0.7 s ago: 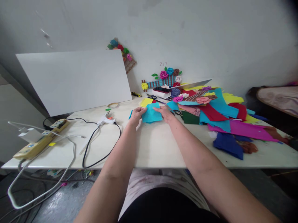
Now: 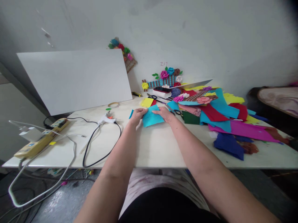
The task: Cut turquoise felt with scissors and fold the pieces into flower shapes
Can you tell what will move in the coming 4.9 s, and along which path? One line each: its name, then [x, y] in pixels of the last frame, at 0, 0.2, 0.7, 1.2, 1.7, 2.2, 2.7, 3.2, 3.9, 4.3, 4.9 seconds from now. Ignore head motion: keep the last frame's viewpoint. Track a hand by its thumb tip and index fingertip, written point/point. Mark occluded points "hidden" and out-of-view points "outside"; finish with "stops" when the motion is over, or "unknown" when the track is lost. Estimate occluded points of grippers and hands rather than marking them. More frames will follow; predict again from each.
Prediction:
right hand: [152, 112]/[151, 111] [153, 110]/[153, 111] [153, 111]/[152, 108] [155, 112]/[150, 109] [155, 113]/[150, 110] [154, 113]/[150, 112] [155, 114]/[149, 112] [154, 108]/[150, 110] [151, 110]/[158, 114] stops

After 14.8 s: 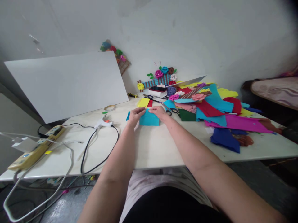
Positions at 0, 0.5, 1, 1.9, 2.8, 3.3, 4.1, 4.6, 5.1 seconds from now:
left hand: [146, 111]/[145, 109] [147, 116]/[148, 108] [148, 113]/[149, 109] [148, 113]/[148, 109] [147, 110]/[148, 109] [147, 112]/[148, 110] [147, 112]/[145, 114] stops

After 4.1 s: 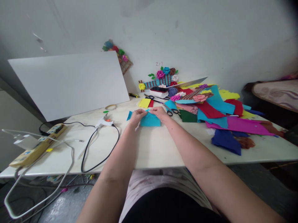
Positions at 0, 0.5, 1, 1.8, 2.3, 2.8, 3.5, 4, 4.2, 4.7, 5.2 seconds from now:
left hand: [148, 112]/[146, 114] [147, 111]/[144, 115] [147, 111]/[144, 114] [148, 111]/[145, 114] [146, 110]/[145, 114] [145, 109]/[142, 112] [145, 107]/[141, 114] [141, 106]/[139, 112] [142, 106]/[140, 111] [145, 109]/[142, 114] [143, 109]/[141, 113]

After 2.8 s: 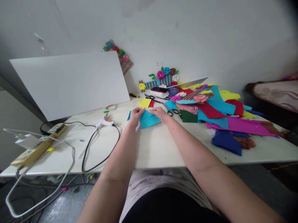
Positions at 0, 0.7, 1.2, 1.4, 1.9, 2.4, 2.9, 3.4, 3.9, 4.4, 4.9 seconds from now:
right hand: [148, 111]/[152, 114] [149, 109]/[150, 111] [148, 109]/[149, 111] [148, 111]/[149, 111] [147, 115]/[149, 116] [149, 112]/[148, 113] [149, 111]/[148, 109] [151, 113]/[147, 111] [151, 112]/[147, 111] [151, 113]/[147, 112] [153, 108]/[148, 110]

